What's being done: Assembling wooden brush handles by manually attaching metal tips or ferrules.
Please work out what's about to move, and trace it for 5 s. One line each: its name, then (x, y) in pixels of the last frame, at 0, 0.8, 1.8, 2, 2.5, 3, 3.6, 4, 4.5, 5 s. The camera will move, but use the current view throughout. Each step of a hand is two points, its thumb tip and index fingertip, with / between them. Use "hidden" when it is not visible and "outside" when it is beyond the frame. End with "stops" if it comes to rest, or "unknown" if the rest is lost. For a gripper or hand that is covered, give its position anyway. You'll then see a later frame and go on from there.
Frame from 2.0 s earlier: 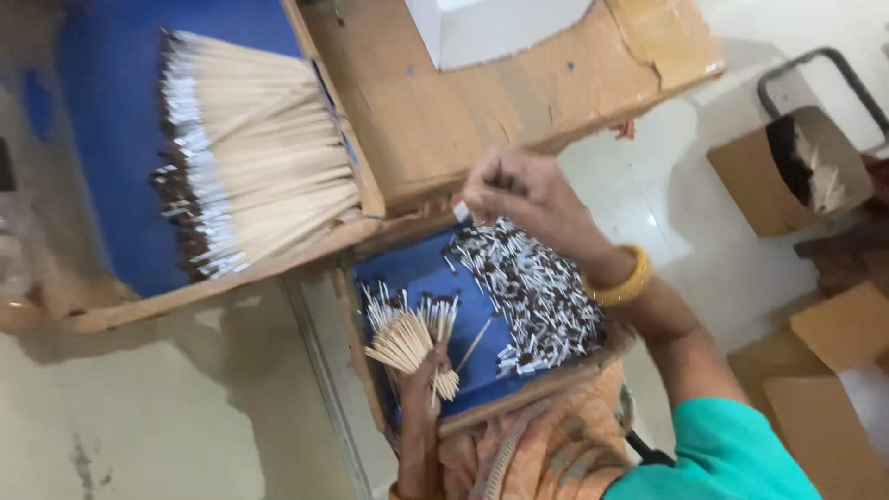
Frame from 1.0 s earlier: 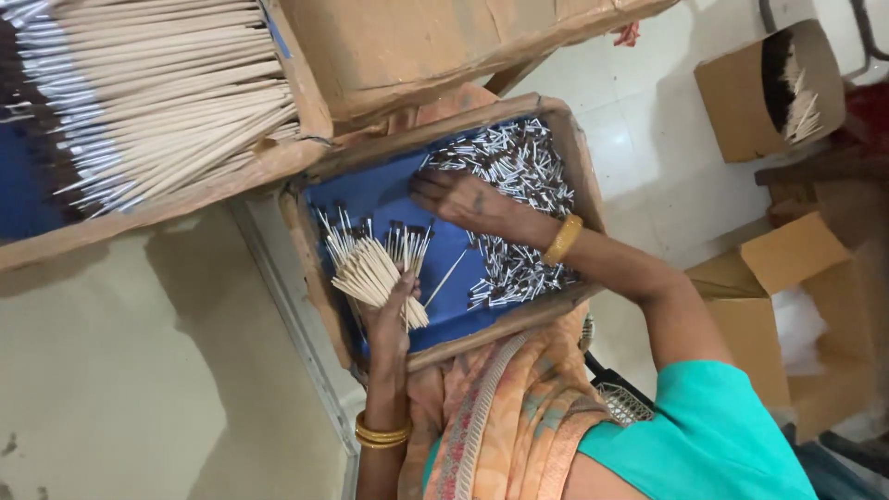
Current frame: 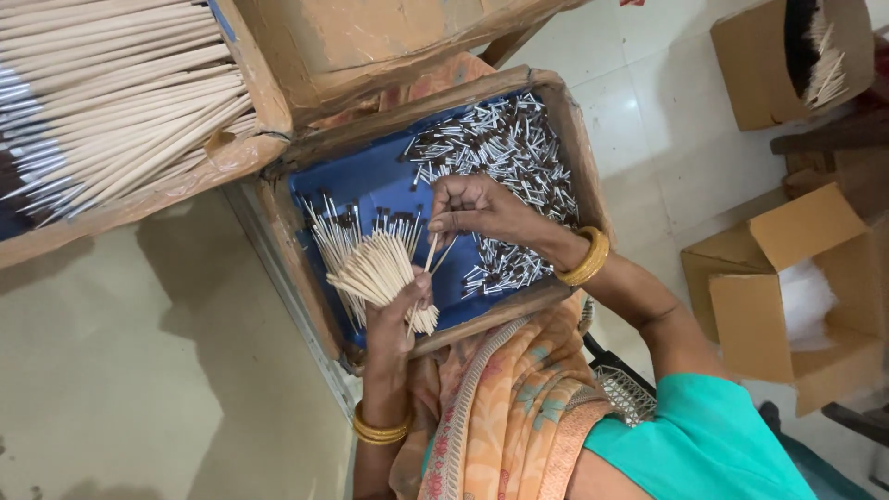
bundle of wooden brush handles: (381, 275) (363, 285) (360, 274) (370, 274) (369, 282) (377, 289) (386, 276) (434, 275) (389, 270) (389, 266)
wooden brush handle: hidden hidden (400, 275) (408, 276) (416, 263) (429, 265) hidden hidden hidden hidden
wooden brush handle: hidden hidden hidden hidden hidden hidden (431, 274) (436, 231) hidden hidden
left hand: (424, 280)/(420, 273) (397, 288)/(389, 278) (397, 279)/(396, 269) (404, 281)/(407, 270) (414, 280)/(408, 271) (423, 290)/(419, 284) (426, 279)/(423, 270) (437, 270)/(429, 253) (425, 275)/(426, 265) (429, 273)/(427, 261)
right hand: (435, 223)/(438, 226) (437, 150)/(433, 137) (416, 197)/(412, 201) (427, 201)/(424, 206) (427, 213)/(427, 217) (442, 191)/(442, 202) (449, 201)/(450, 207) (447, 198)/(451, 199) (451, 217)/(453, 212) (453, 208)/(449, 206)

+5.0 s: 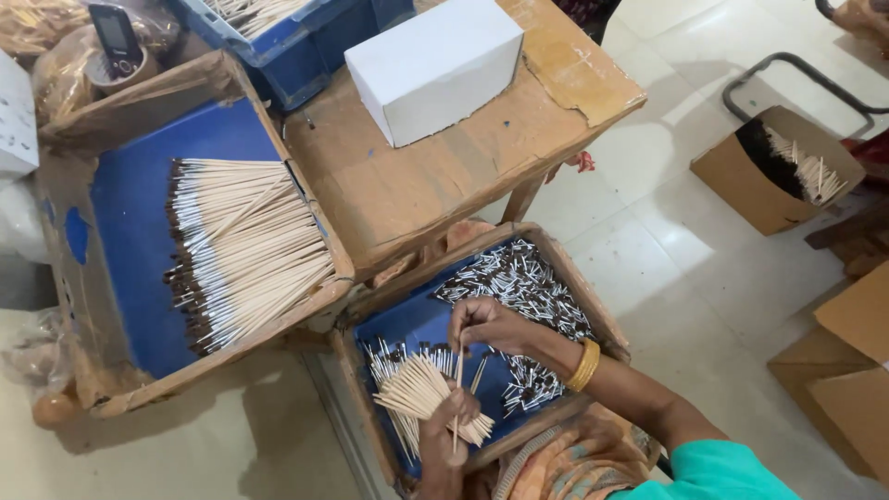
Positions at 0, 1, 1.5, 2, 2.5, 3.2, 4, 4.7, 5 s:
bundle of wooden brush handles: (424, 393) (418, 412) (422, 418) (410, 413) (412, 414) (417, 406) (449, 422) (412, 409) (413, 409)
left hand: (458, 395)/(456, 385) (456, 399)/(457, 393) (458, 400)/(452, 394) (437, 410)/(424, 401) (440, 414)/(422, 401) (444, 405)/(444, 397) (449, 437)/(436, 412) (445, 409)/(442, 400) (448, 411)/(446, 402)
right hand: (459, 333)/(458, 332) (446, 332)/(445, 339) (435, 358)/(442, 359) (446, 325)/(446, 315) (440, 320)/(437, 314) (454, 340)/(454, 342) (459, 319)/(459, 314) (452, 338)/(453, 341) (453, 343)/(456, 344)

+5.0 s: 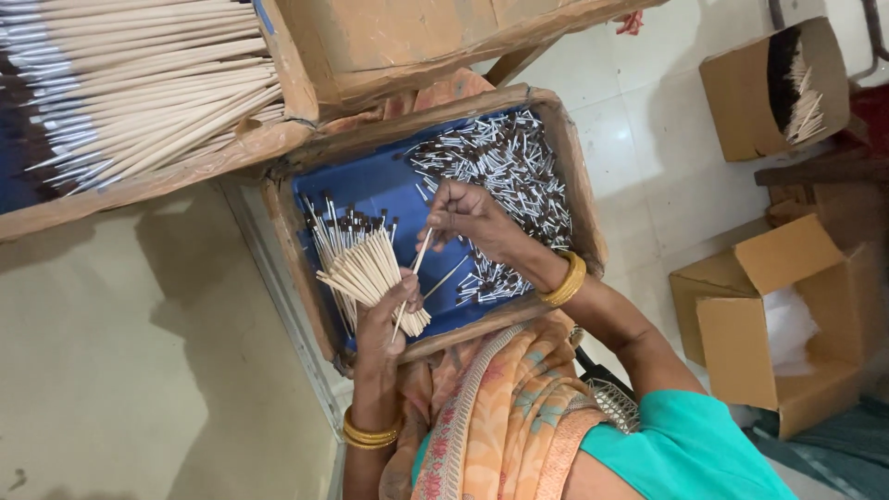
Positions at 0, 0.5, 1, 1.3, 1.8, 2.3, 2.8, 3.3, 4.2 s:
bundle of wooden brush handles: (369, 275) (371, 299) (360, 283) (367, 279) (373, 294) (361, 276) (371, 278) (357, 297) (405, 291)
wooden brush handle: hidden hidden (396, 285) (406, 285) (408, 268) hidden hidden hidden hidden
left hand: (410, 283)/(408, 274) (402, 295)/(385, 283) (398, 285)/(384, 271) (402, 285)/(402, 273) (398, 295)/(383, 284) (397, 279)/(393, 268) (410, 280)/(407, 269) (390, 294)/(381, 287) (409, 297)/(404, 276)
right hand: (436, 212)/(437, 214) (434, 201)/(429, 193) (419, 209)/(418, 208) (427, 216)/(427, 222) (423, 171)/(422, 156) (421, 204)/(421, 199) (429, 217)/(431, 222) (410, 191)/(409, 177) (415, 226)/(418, 233)

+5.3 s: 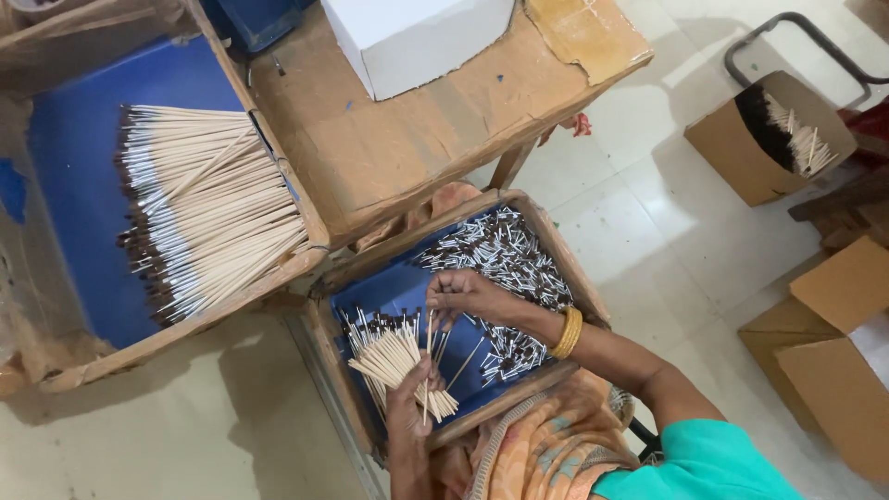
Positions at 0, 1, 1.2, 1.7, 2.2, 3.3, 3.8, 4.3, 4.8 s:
left hand: (426, 363)/(423, 353) (421, 368)/(418, 370) (421, 362)/(410, 348) (431, 359)/(431, 352) (428, 372)/(433, 366) (424, 381)/(411, 370) (429, 361)/(426, 351) (438, 363)/(435, 354) (430, 372)/(420, 369)
right hand: (432, 300)/(430, 304) (432, 258)/(426, 251) (437, 265)/(430, 260) (440, 289)/(441, 294) (438, 311)/(436, 314) (447, 280)/(440, 271) (443, 289)/(442, 295) (441, 307)/(444, 311) (444, 287)/(442, 276)

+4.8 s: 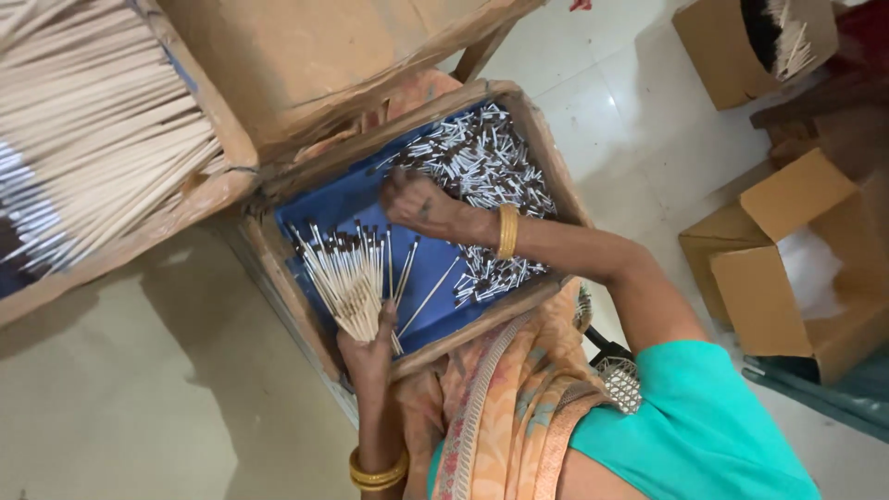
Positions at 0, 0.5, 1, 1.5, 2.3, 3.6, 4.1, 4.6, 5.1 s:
wooden brush handle: hidden (392, 290) (402, 303) (408, 307) hidden hidden hidden hidden hidden
left hand: (391, 305)/(380, 301) (398, 297)/(393, 284) (397, 303)/(399, 293) (411, 303)/(405, 291) (380, 310)/(371, 303) (400, 299)/(399, 290) (380, 311)/(368, 303) (378, 302)/(370, 290) (398, 300)/(390, 290)
right hand: (405, 208)/(402, 195) (411, 216)/(409, 223) (411, 229)/(409, 235) (415, 247)/(417, 249) (415, 214)/(410, 208) (407, 233)/(413, 235) (390, 208)/(388, 195) (387, 226)/(384, 232) (395, 243)/(398, 248)

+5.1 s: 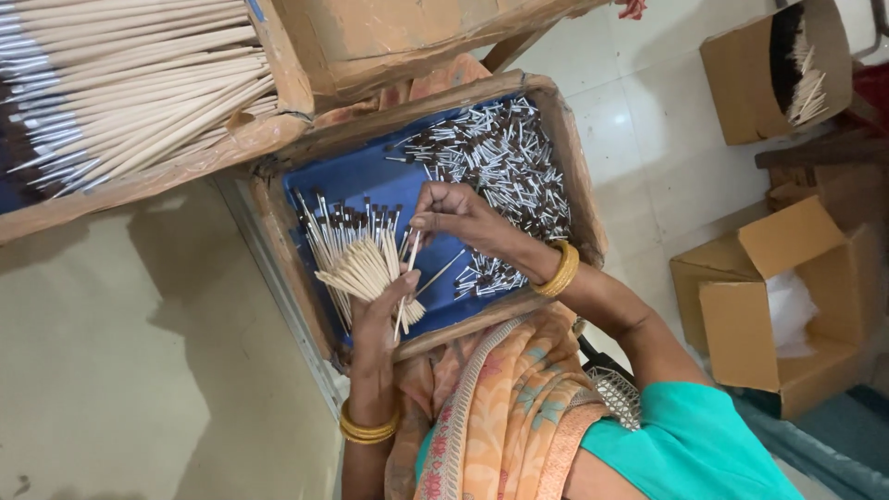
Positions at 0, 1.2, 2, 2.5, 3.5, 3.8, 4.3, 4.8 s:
bundle of wooden brush handles: (367, 275) hidden (384, 284) (357, 272) (370, 262) (373, 266) (401, 279) (411, 291)
wooden brush handle: hidden hidden hidden hidden (405, 272) (408, 273) (419, 253) (410, 254)
right hand: (420, 218)/(421, 224) (413, 228)/(400, 232) (414, 192)/(425, 192) (416, 160)/(422, 150) (423, 192)/(426, 187) (429, 198)/(427, 202) (422, 223)/(424, 227) (415, 225)/(419, 230)

